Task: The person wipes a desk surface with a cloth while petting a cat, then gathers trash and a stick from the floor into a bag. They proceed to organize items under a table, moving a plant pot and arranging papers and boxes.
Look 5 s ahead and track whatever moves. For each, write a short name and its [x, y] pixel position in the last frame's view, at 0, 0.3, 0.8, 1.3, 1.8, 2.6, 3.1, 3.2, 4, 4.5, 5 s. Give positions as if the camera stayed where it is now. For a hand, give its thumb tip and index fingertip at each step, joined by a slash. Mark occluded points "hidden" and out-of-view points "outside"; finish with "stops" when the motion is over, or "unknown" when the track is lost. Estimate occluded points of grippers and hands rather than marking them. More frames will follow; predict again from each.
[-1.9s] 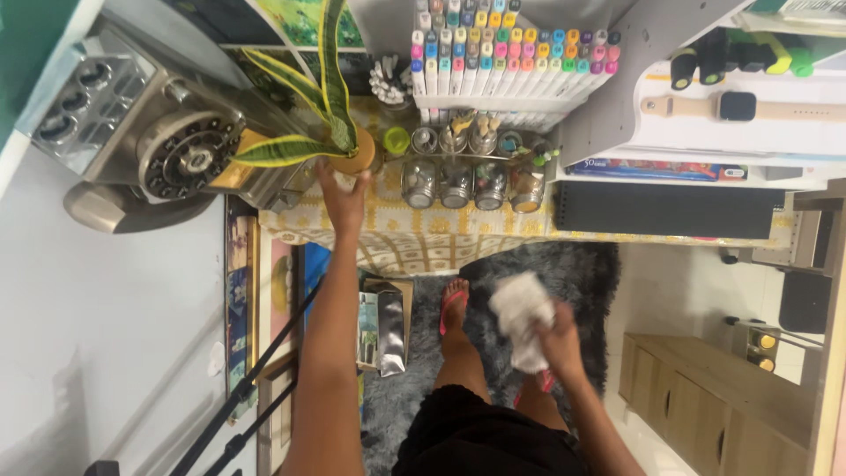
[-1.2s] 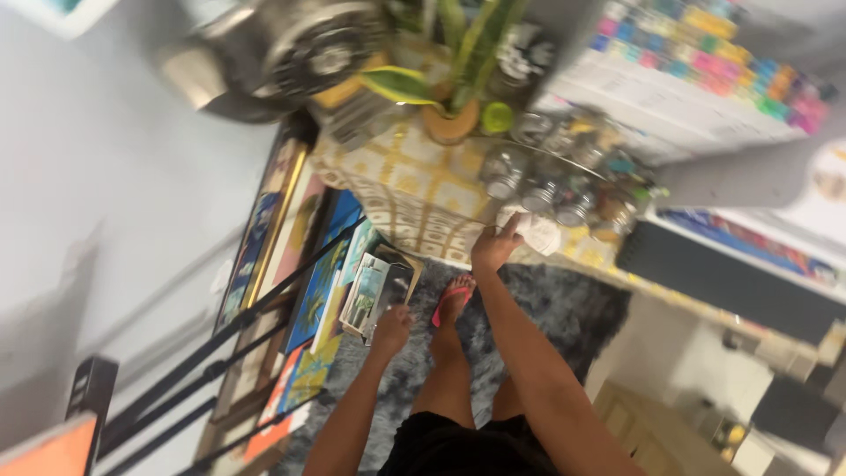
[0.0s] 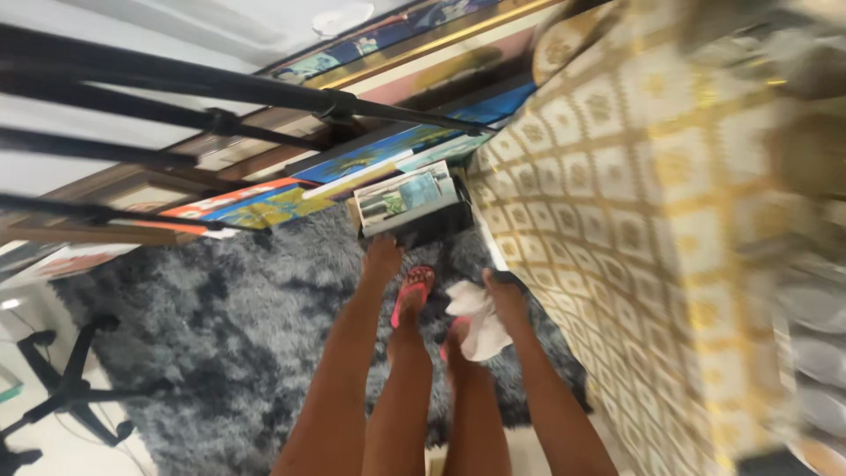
white cleaning cloth: [477, 321] [423, 262] [420, 262] [421, 239] [461, 256] [523, 266] [538, 259] [544, 260] [552, 281] [600, 274] [622, 278]
cardboard box of paintings: [410, 208] [415, 205] [423, 224] [416, 204] [413, 210] [413, 203] stops
white and gold tablecloth: [621, 225] [621, 225] [621, 225] [621, 225] [621, 225] [621, 225] [620, 204] [619, 204] [593, 218] [621, 247] [626, 257]
left hand: [399, 246]/[394, 242] [410, 209]/[393, 185] [415, 220]/[402, 197] [403, 200]/[397, 178] [375, 244]/[366, 245] [473, 206]/[473, 186] [519, 169]/[506, 154] [522, 165]/[513, 159] [578, 154]/[582, 158] [535, 180]/[545, 171] [547, 177]/[566, 167]
right hand: [484, 274]/[491, 283] [440, 229]/[425, 239] [438, 235]/[426, 240] [433, 221]/[427, 226] [468, 235]/[465, 238] [518, 248]/[531, 235] [547, 250]/[559, 245] [552, 252]/[566, 247] [549, 264]/[569, 266] [622, 274]/[624, 259] [636, 281]/[634, 273]

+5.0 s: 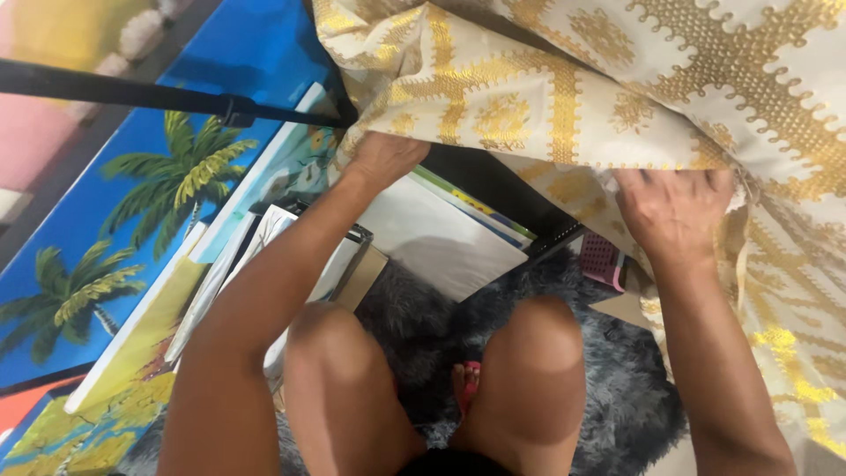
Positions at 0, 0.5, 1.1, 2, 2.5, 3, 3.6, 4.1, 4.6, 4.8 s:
white cleaning cloth: [611, 185] [584, 199] [664, 231] [769, 272] [621, 155] [620, 164] [696, 194] [685, 196] [701, 203] [720, 213]
white and gold tablecloth: [608, 99] [610, 123] [570, 221] [532, 65] [700, 202] [717, 194] [480, 80] [509, 74] [489, 81] [469, 88]
stack of white paper pads: [449, 235] [449, 235] [449, 235] [449, 235] [449, 235] [438, 225] [441, 221] [450, 220] stops
left hand: [416, 138]/[428, 109] [545, 228]/[538, 218] [525, 202]/[514, 183] unknown
right hand: [634, 174]/[622, 164] [602, 197]/[598, 181] [608, 354]/[617, 335] outside [705, 121]/[731, 103] [696, 118]/[747, 88] [809, 185]/outside [817, 159]/outside [841, 185]/outside outside

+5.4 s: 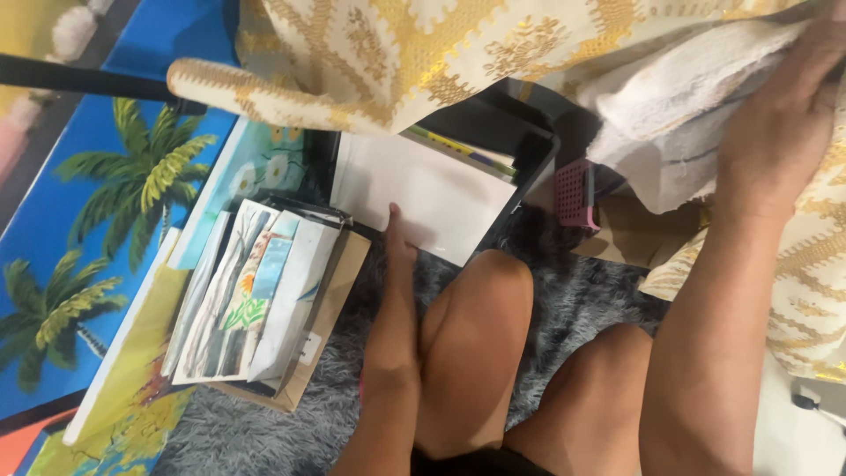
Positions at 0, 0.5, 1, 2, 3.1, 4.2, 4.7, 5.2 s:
white cleaning cloth: [668, 119] [664, 129] [675, 118] outside outside [634, 289] [601, 193] [570, 231]
white and gold tablecloth: [449, 46] [435, 55] [460, 54] [706, 134] [705, 120] [639, 94] [589, 73] [544, 111]
stack of white paper pads: [423, 194] [433, 183] [427, 188] [453, 188] [495, 177] [501, 140] stops
left hand: [396, 202]/[406, 207] [401, 188]/[399, 193] [393, 196]/[403, 204] [370, 187]/[389, 180] [401, 149]/[415, 142] [402, 55]/[403, 30] [357, 38]/[359, 17] [396, 187]/[388, 160]
right hand: [800, 58]/[824, 17] [779, 69]/[773, 45] [776, 93]/[824, 37] [747, 23]/[759, 12] [734, 1]/outside [617, 178]/[584, 179] [605, 140]/[605, 140] [561, 180]/[554, 173]

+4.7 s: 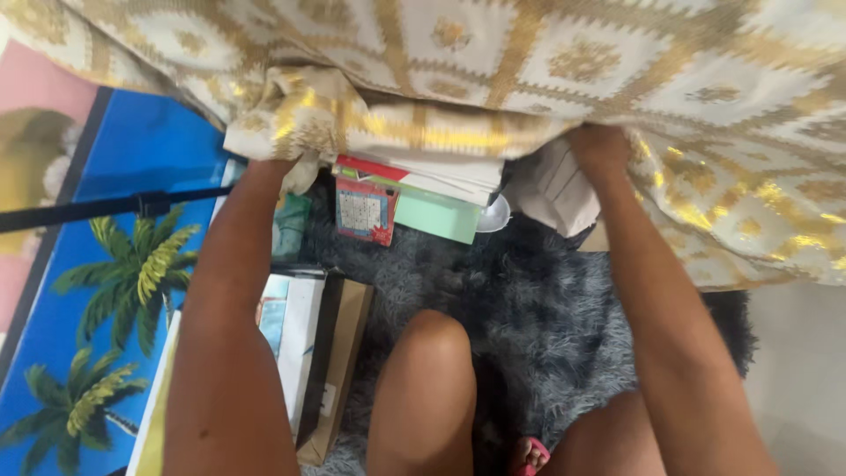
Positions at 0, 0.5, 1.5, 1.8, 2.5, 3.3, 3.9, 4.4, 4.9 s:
white cleaning cloth: [555, 188] [537, 234] [537, 208] [507, 277] [512, 285] stops
white and gold tablecloth: [529, 73] [509, 119] [493, 69] [578, 82] stops
white face mask: [493, 214] [493, 214] [493, 214] [493, 214] [500, 216] [527, 216] [549, 191] [523, 206] [516, 207]
pink plastic basket: [575, 189] [575, 189] [575, 189] [575, 189] [575, 189] [575, 189] [576, 169] hidden hidden
low brown cardboard box: [619, 221] [619, 221] [619, 221] [619, 221] [619, 221] [619, 221] [626, 205] [610, 208] [585, 181]
left hand: [307, 107]/[308, 88] [375, 228]/[368, 204] [344, 84]/[326, 73] [342, 165]/[318, 147] [446, 197]/[450, 190] [506, 237]/[492, 229] [547, 229]/[530, 185] [513, 238]/[527, 217] [497, 242]/[501, 233]
right hand: [572, 130]/[576, 130] [539, 182]/[534, 176] [529, 154]/[537, 150] [511, 238]/[521, 234] [540, 230]/[543, 232] [525, 280]/[525, 266] [572, 192]/[570, 172] [568, 193]/[580, 169] [616, 197]/[635, 185]

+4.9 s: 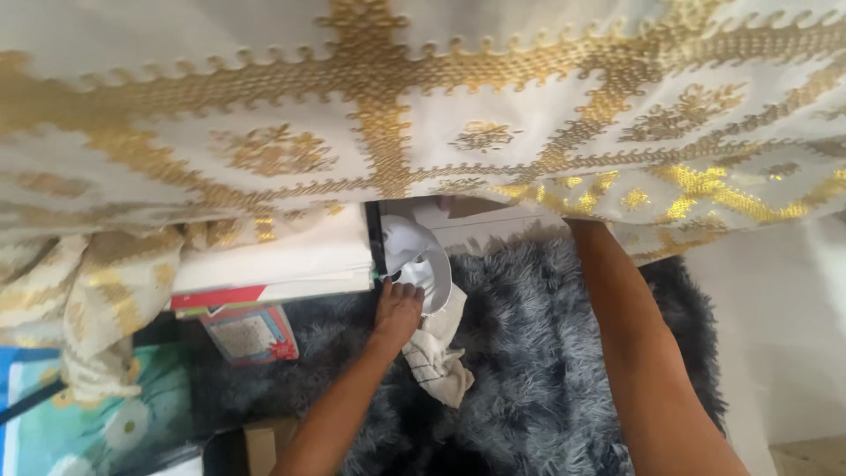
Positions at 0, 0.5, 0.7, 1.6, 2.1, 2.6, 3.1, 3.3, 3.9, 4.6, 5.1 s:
white and gold tablecloth: [436, 112] [436, 112] [464, 126] [510, 108] [510, 116] [508, 113] [506, 98] [335, 170] stops
red-bordered card: [251, 333] [251, 333] [251, 333] [251, 333] [251, 333] [251, 333] [251, 333] [251, 333] [254, 330] [257, 328] [258, 314]
white face mask: [416, 262] [450, 269] [458, 209] [502, 188] [459, 286] [476, 226] hidden hidden hidden hidden hidden
low brown cardboard box: [476, 206] [523, 217] [523, 217] [523, 217] [523, 217] hidden hidden hidden hidden hidden hidden
left hand: [416, 303]/[417, 290] [447, 307]/[457, 282] [433, 228]/[429, 220] [486, 142]/[480, 130] [465, 220]/[458, 208] [437, 131]/[429, 116] [430, 116]/[407, 102] [432, 136]/[400, 128] [312, 355]/[303, 324] [218, 304]/[199, 287] [235, 306]/[217, 296]
right hand: [516, 207]/[528, 188] [588, 227]/[599, 213] [688, 133]/[698, 116] [639, 134]/[633, 114] [629, 172]/[620, 167] [616, 174]/[618, 157] [591, 184]/[594, 191] [564, 199]/[558, 195] [449, 285]/[456, 279] [331, 304]/[338, 281] [324, 285]/[315, 280]

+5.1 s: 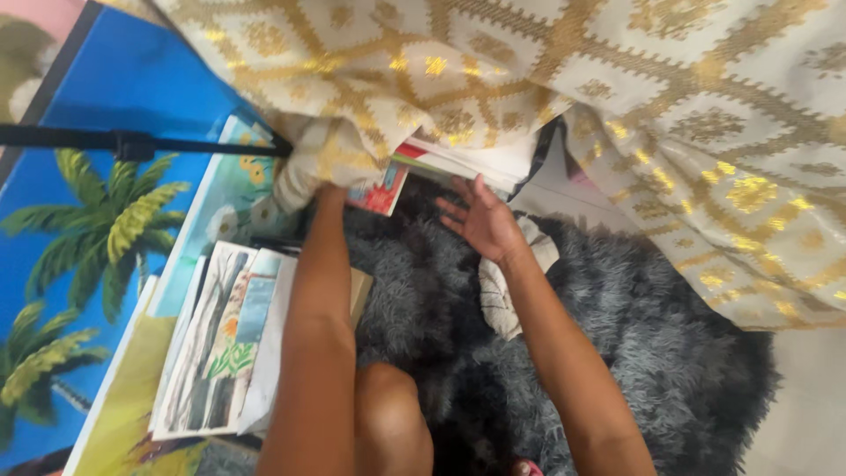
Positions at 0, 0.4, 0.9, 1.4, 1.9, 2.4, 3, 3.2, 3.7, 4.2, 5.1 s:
white cleaning cloth: [505, 284] [505, 284] [505, 284] [505, 284] [505, 284] [505, 284] [510, 305] [513, 314] [513, 277] [469, 263] [469, 266]
white and gold tablecloth: [568, 73] [568, 73] [568, 73] [568, 73] [568, 73] [544, 151] [538, 136] [526, 140] [524, 121] [509, 101] [515, 95]
red-bordered card: [378, 189] [399, 181] hidden hidden hidden hidden hidden hidden hidden hidden hidden
left hand: [361, 174]/[350, 159] [380, 168]/[371, 156] [388, 162]/[396, 161] [373, 143]/[390, 136] [371, 212]/[380, 206] [319, 200]/[306, 191] [316, 182]/[302, 143] [326, 152]/[281, 154] [349, 162]/[349, 161] [323, 134]/[325, 132] [307, 139]/[320, 128]
right hand: [486, 179]/[462, 177] [491, 181]/[467, 178] [518, 203]/[501, 208] [537, 162]/[506, 154] [659, 167]/[625, 169] [628, 289]/[637, 280] [492, 327]/[485, 296] [505, 295]/[507, 258] [487, 251]/[506, 213] [441, 242]/[451, 200] [453, 243]/[457, 206]

